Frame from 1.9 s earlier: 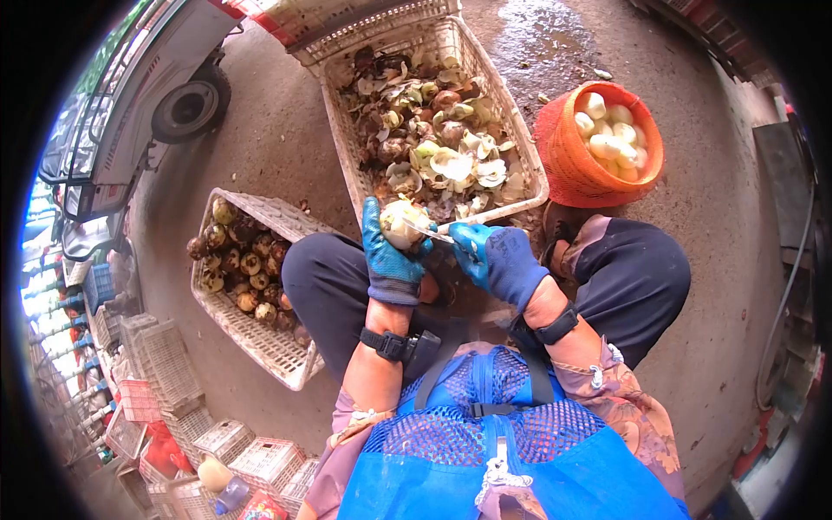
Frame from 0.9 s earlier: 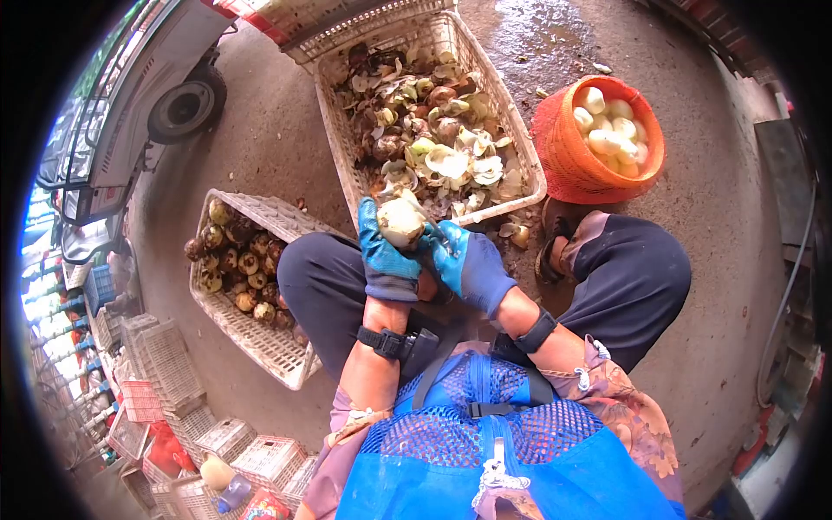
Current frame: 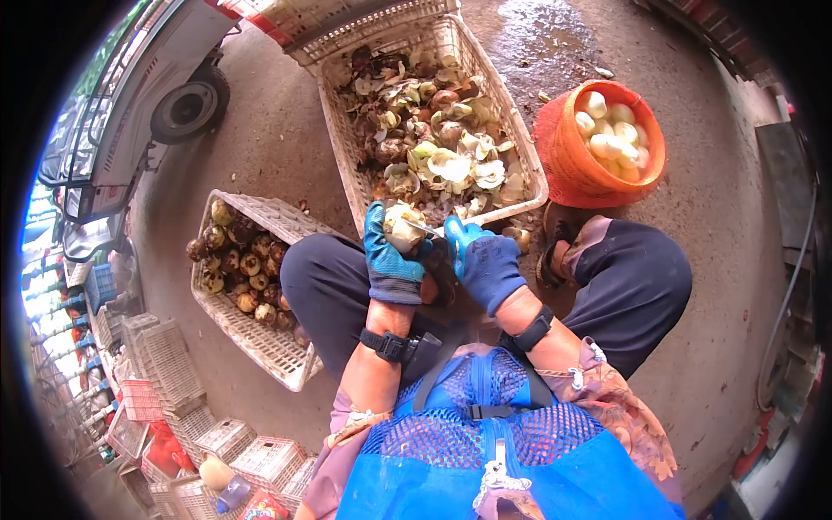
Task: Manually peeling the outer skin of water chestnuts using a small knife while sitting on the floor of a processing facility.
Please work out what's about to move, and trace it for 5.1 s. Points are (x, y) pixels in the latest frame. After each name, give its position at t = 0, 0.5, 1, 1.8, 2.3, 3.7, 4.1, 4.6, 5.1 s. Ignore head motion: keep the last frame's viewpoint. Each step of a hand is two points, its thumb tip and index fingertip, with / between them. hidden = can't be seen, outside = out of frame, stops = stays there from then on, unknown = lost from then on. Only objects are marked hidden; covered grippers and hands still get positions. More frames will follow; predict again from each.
pale round water chestnut: (404, 226) (399, 224) (409, 224) (437, 226) (428, 217) (423, 216) (428, 216) (430, 211) (425, 220)
small curved knife: (437, 234) (465, 227) (442, 219) (446, 180) (484, 146) (457, 215) (477, 183) (461, 202) (477, 188)
left hand: (370, 209)/(394, 205) (360, 207)/(397, 202) (378, 205)/(403, 200) (423, 214)/(433, 198) (402, 219)/(420, 189) (411, 217)/(413, 202) (411, 219)/(414, 197) (419, 220)/(412, 185) (406, 220)/(413, 201)
right hand: (455, 245)/(453, 230) (455, 228)/(459, 219) (458, 218)/(453, 210) (447, 209)/(448, 196) (469, 176)/(466, 166) (477, 233)/(463, 203) (468, 207)/(463, 190) (443, 231)/(446, 197) (460, 223)/(456, 200)

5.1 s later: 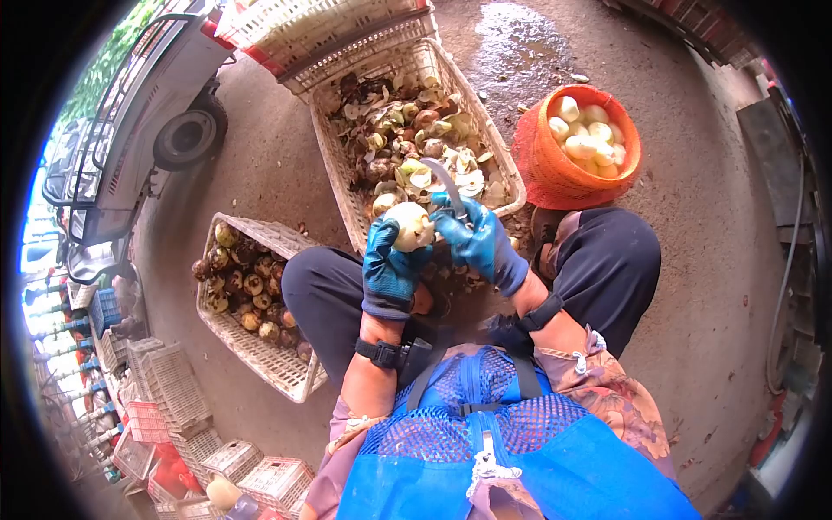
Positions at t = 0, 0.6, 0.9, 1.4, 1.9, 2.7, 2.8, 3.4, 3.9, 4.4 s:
small curved knife: (452, 194) (455, 218) (432, 235) (437, 224) (431, 229) (433, 231) (426, 234) (458, 224) (428, 237) (457, 219)
left hand: (391, 228)/(397, 210) (409, 236)/(401, 213) (412, 235)/(397, 215) (408, 231)/(399, 219) (411, 232)/(394, 210) (382, 228)/(393, 210) (394, 231)/(399, 214) (377, 223)/(394, 210) (384, 225)/(401, 213) (374, 227)/(389, 205)
right hand: (439, 226)/(435, 207) (452, 226)/(451, 212) (454, 251)/(447, 222) (455, 229)/(452, 220) (447, 237)/(443, 219) (440, 244)/(435, 222) (444, 249)/(438, 223) (454, 228)/(454, 214) (445, 238)/(440, 223) (453, 225)/(452, 215)

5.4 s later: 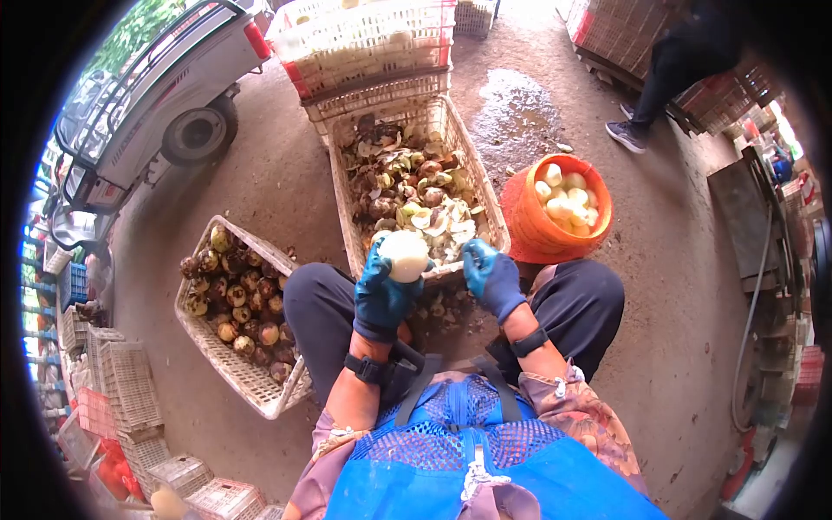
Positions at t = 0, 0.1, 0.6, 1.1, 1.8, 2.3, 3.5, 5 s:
small curved knife: (473, 255) (479, 250) (429, 274) (425, 273) (417, 272) (429, 250) (413, 269) (445, 238)
left hand: (385, 263)/(390, 234) (380, 261)/(389, 235) (383, 269)/(394, 250) (416, 271)/(405, 246) (363, 250)/(394, 239) (378, 251)/(405, 244) (366, 246)/(387, 248) (423, 267)/(406, 227)
right hand: (467, 256)/(464, 250) (468, 253)/(466, 251) (443, 272)/(438, 261) (460, 257)/(459, 250) (431, 276)/(422, 253) (437, 266)/(434, 247) (431, 276)/(427, 266) (436, 253)/(423, 238)

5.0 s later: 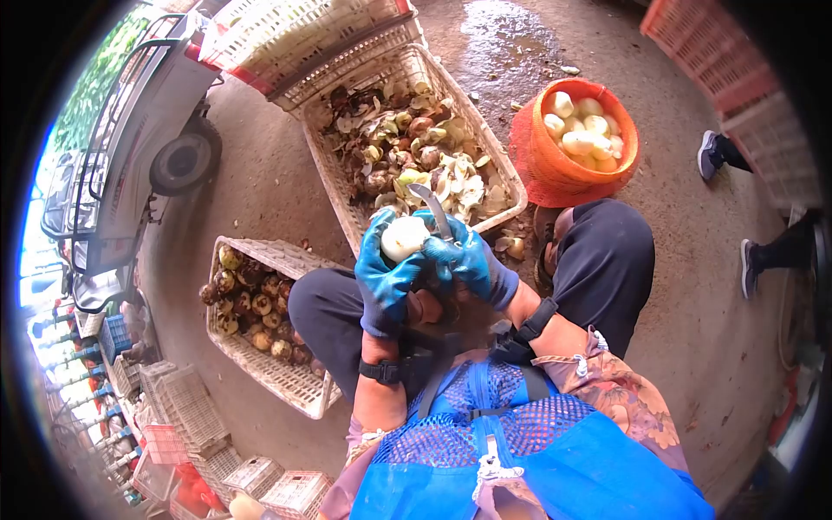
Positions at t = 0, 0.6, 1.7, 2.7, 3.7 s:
pale round water chestnut: (406, 239) (396, 247) (409, 240) (403, 242) (492, 170)
small curved knife: (439, 216) (423, 250) (442, 222) (461, 225) (588, 186)
left hand: (421, 257)/(391, 213) (407, 252)/(377, 218) (427, 240)/(406, 222) (398, 244)/(395, 218) (476, 147)/(493, 153)
right hand: (431, 238)/(415, 221) (443, 258)/(423, 229) (437, 248)/(421, 227) (455, 231)/(450, 215) (566, 180)/(561, 167)

